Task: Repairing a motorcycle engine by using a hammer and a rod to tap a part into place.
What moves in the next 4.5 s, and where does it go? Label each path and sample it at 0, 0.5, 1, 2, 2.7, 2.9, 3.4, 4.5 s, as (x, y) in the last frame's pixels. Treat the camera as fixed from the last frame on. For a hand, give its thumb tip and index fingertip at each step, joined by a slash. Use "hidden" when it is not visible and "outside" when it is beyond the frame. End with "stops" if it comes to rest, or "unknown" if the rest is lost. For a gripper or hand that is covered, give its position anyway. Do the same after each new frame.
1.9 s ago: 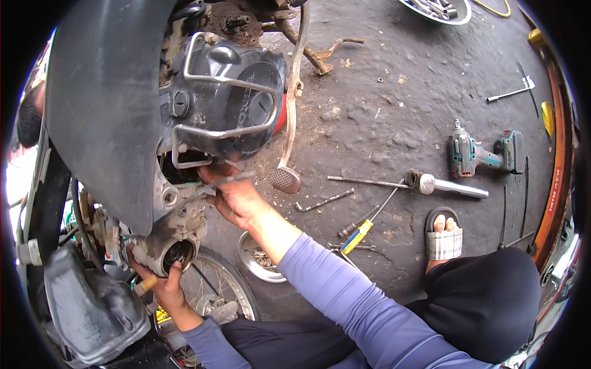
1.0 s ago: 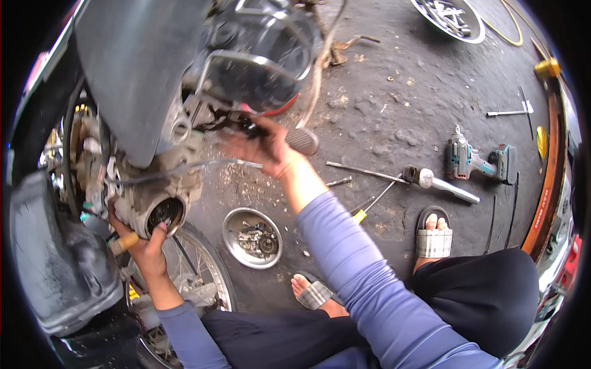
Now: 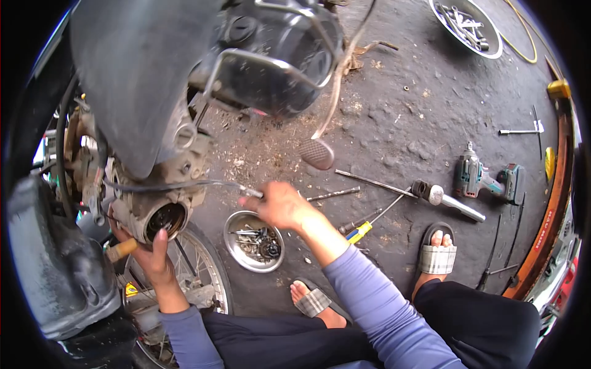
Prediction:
grey metal cylinder head: (163, 189) (161, 190) (158, 189) (160, 191) (162, 189) (160, 189) (155, 194) (182, 222)
thin grey cable with metal tip: (183, 185) (196, 165) stops
left hand: (160, 232)/(117, 207) (150, 235)/(120, 203) (150, 237)/(119, 206) (153, 238)/(120, 206) (157, 236)/(124, 205) (154, 237)/(123, 204) (156, 239)/(124, 207) (116, 255)/(120, 239)
right hand: (244, 204)/(258, 198) (168, 195)/(183, 151) (166, 194)/(178, 149) (166, 199)/(180, 155) (169, 199)/(176, 165) (164, 199)/(183, 155) (167, 204)/(178, 158) (176, 180)/(181, 162)

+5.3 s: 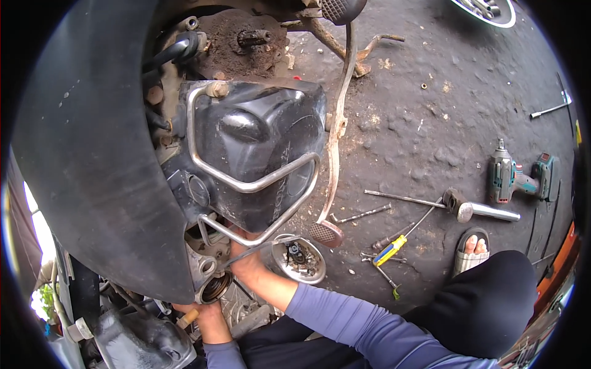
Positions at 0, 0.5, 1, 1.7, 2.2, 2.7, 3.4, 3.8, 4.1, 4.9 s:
left hand: (164, 285)/(171, 261) (163, 281)/(168, 262) (162, 282)/(167, 266) (162, 280)/(167, 264) (160, 282)/(164, 264) (159, 284)/(164, 269) (159, 286)/(163, 271) (158, 284)/(162, 267) (158, 284)/(163, 269) (160, 279)/(166, 264)
right hand: (228, 231)/(228, 227) (231, 225)/(229, 226) (230, 228)/(228, 227) (225, 233)/(227, 230) (233, 219)/(229, 218) (232, 219)/(229, 221) (229, 218)/(224, 220) (227, 220)/(225, 219) (228, 221)/(224, 221) (235, 214)/(229, 214)

